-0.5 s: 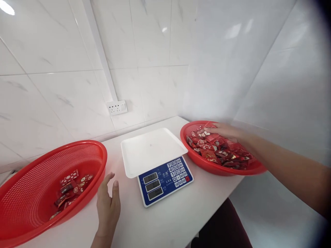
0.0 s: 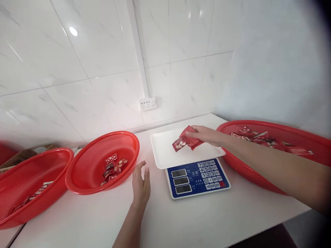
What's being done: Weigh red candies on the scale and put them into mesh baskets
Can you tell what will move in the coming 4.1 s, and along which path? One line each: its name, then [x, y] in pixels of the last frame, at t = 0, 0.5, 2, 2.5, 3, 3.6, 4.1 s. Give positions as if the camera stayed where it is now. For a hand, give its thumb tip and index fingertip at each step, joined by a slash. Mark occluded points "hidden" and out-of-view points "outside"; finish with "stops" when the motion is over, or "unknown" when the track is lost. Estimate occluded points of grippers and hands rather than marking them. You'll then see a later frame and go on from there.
small dark red candy packet: [179, 144] [176, 154] stops
large red and yellow candy packet: [192, 137] [183, 137] [183, 142] stops
long dark red candy packet: hidden hidden hidden hidden hidden [232, 128] [189, 155]

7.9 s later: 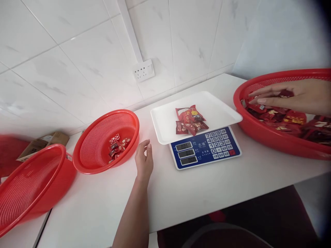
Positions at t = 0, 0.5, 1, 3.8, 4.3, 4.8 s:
red mesh basket: [34, 187] [34, 187] [34, 187] [123, 177] [121, 152] [116, 139]
left hand: [149, 145]/[150, 141] [149, 145]/[149, 141] [148, 146]/[149, 141] [90, 161]/[80, 167] [86, 150]/[76, 151] [94, 143]/[87, 138]

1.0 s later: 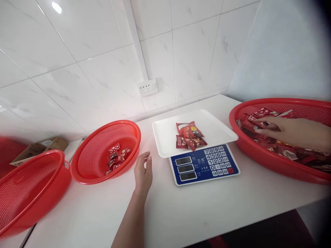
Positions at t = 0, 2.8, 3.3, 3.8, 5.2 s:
red mesh basket: [31, 192] [120, 189] [120, 163] [118, 148] [114, 152]
left hand: [149, 158]/[150, 153] [89, 170]/[77, 176] [86, 158]/[75, 158] [96, 151]/[89, 145] [143, 124]/[142, 124]

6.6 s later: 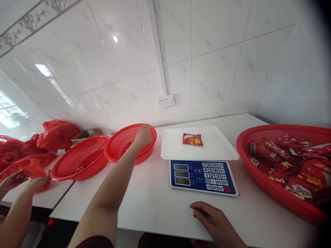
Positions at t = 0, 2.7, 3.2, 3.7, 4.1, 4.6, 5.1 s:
red candy packet with dark logo: hidden hidden hidden hidden [294, 133] [184, 145] [184, 145]
flat red candy packet: hidden hidden hidden hidden hidden [220, 138] [203, 147]
left hand: [152, 137]/[153, 128] [155, 153]/[156, 150] [155, 154]/[156, 150] [157, 156]/[159, 153] [155, 155]/[158, 154] stops

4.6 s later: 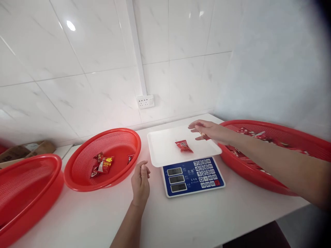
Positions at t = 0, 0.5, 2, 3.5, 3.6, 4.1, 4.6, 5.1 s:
flat red candy packet: [205, 136] [190, 146] stops
red, yellow and white candy packet: hidden hidden hidden [257, 149] [259, 145] [206, 131] [181, 140] [181, 140]
right hand: [194, 126]/[190, 128] [187, 136]/[182, 133] [238, 152]/[233, 153] [257, 148]/[269, 150] [260, 144]/[275, 148] [208, 125]/[211, 131] unknown

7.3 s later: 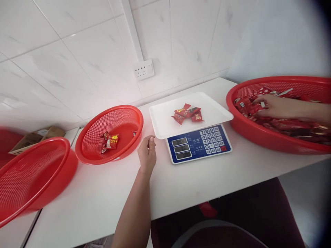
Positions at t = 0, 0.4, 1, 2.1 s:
red and white candy packet: hidden [269, 90] [187, 123] [187, 123]
red candy packet with round logo: hidden hidden [203, 105] [190, 119]

